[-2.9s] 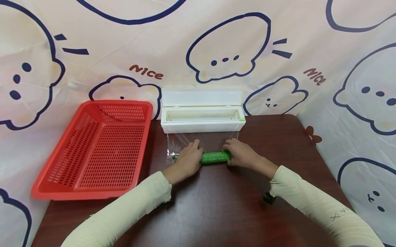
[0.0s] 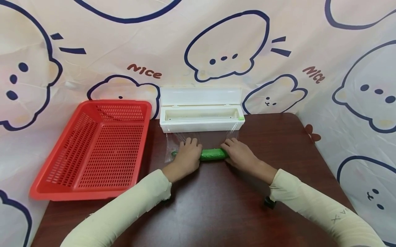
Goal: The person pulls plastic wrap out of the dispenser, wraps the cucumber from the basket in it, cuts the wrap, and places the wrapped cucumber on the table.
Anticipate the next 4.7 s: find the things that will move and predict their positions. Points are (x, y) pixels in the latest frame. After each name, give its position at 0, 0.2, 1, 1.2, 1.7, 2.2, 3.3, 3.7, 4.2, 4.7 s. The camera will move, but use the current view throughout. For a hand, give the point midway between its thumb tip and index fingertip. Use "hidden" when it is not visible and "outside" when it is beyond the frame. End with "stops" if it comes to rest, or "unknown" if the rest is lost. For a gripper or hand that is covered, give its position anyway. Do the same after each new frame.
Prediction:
right hand: (219, 154) (219, 154) (220, 152) (220, 151) (222, 150) (224, 153) (230, 147) (213, 153) stops

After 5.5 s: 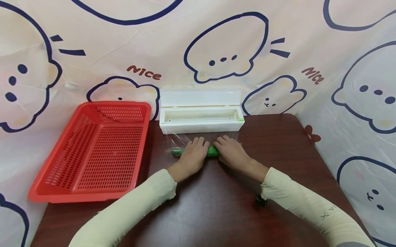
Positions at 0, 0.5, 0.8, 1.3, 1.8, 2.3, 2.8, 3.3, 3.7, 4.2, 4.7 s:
right hand: (212, 151) (212, 151) (213, 150) (211, 149) (211, 148) (210, 146) (211, 144) (210, 145) (210, 145) (213, 145) (214, 141)

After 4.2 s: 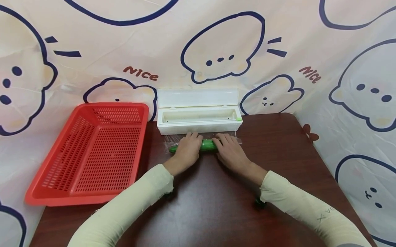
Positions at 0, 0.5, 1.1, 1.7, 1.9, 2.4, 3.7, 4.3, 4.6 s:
left hand: (195, 145) (195, 146) (195, 142) (191, 143) (191, 143) (192, 141) (193, 140) stops
right hand: (211, 145) (213, 142) (212, 140) (211, 140) (211, 139) (210, 139) (212, 136) stops

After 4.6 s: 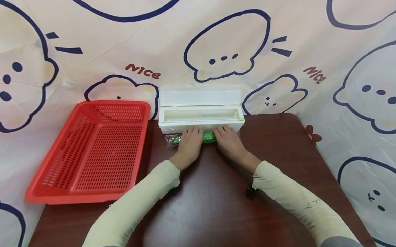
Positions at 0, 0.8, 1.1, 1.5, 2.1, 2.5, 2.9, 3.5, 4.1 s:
small green slide cutter: (241, 119) (241, 119) (241, 119) (241, 119) (239, 118) (237, 118) (232, 118) (236, 118) (233, 118)
right hand: (212, 134) (212, 135) (214, 133) (234, 119) stops

